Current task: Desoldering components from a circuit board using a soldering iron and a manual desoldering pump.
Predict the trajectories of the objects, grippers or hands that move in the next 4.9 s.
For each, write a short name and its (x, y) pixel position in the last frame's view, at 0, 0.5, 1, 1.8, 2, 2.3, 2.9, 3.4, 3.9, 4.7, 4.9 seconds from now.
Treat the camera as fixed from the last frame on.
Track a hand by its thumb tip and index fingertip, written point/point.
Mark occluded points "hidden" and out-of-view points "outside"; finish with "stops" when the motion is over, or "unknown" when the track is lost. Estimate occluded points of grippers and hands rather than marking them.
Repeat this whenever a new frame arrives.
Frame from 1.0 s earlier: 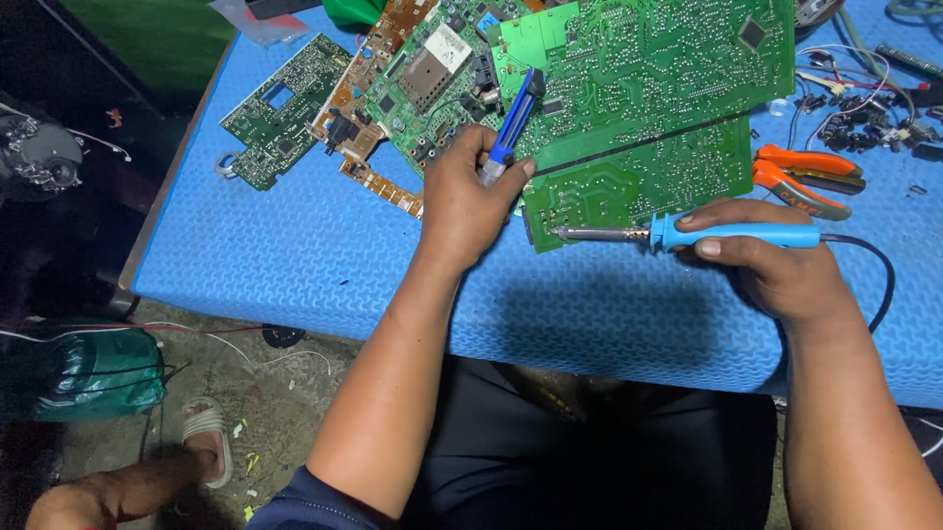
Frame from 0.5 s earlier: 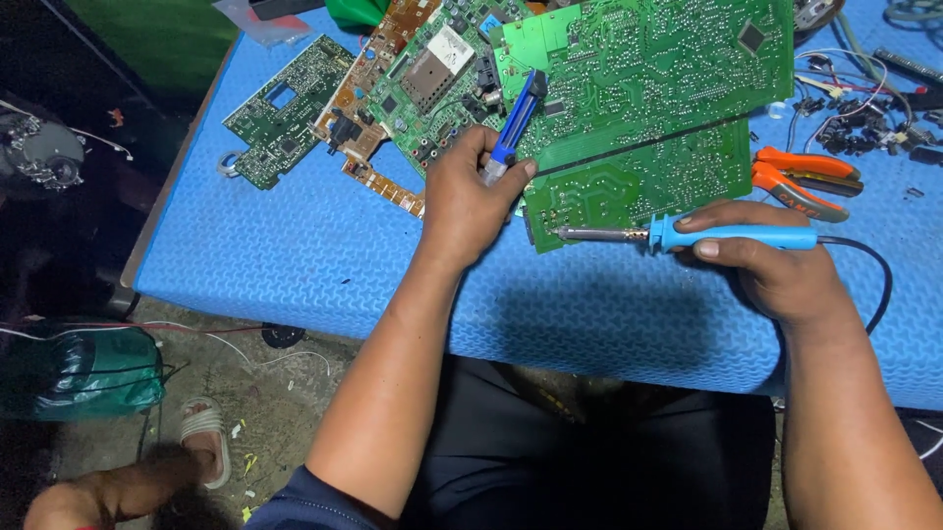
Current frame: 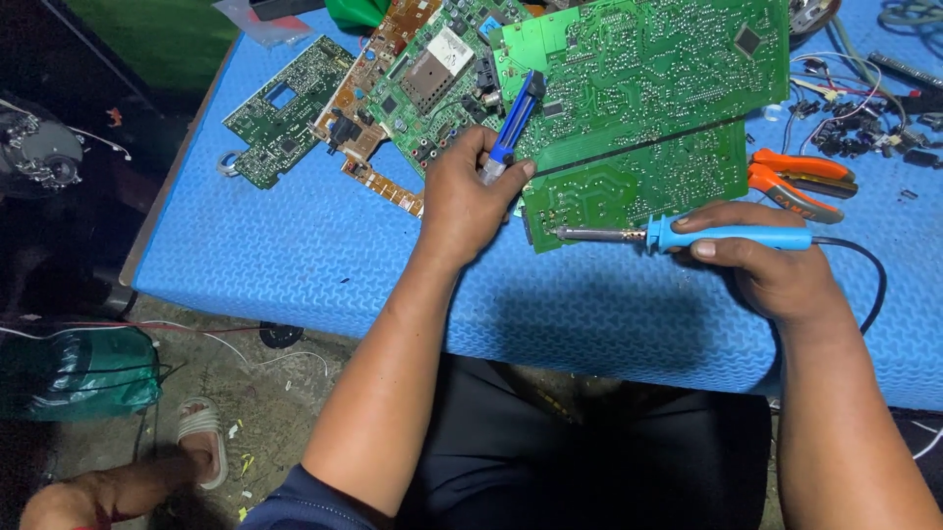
blue and silver desoldering pump: (501, 153) (501, 154) (500, 154) (488, 151) (465, 160) (422, 163) (424, 184) (487, 213) stops
left hand: (532, 166)/(505, 165) (530, 166)/(505, 165) (530, 166)/(505, 165) (521, 140)/(523, 113) (445, 123)/(491, 143) (377, 104)/(434, 160) (370, 135)/(411, 142) (530, 205)/(511, 191) stops

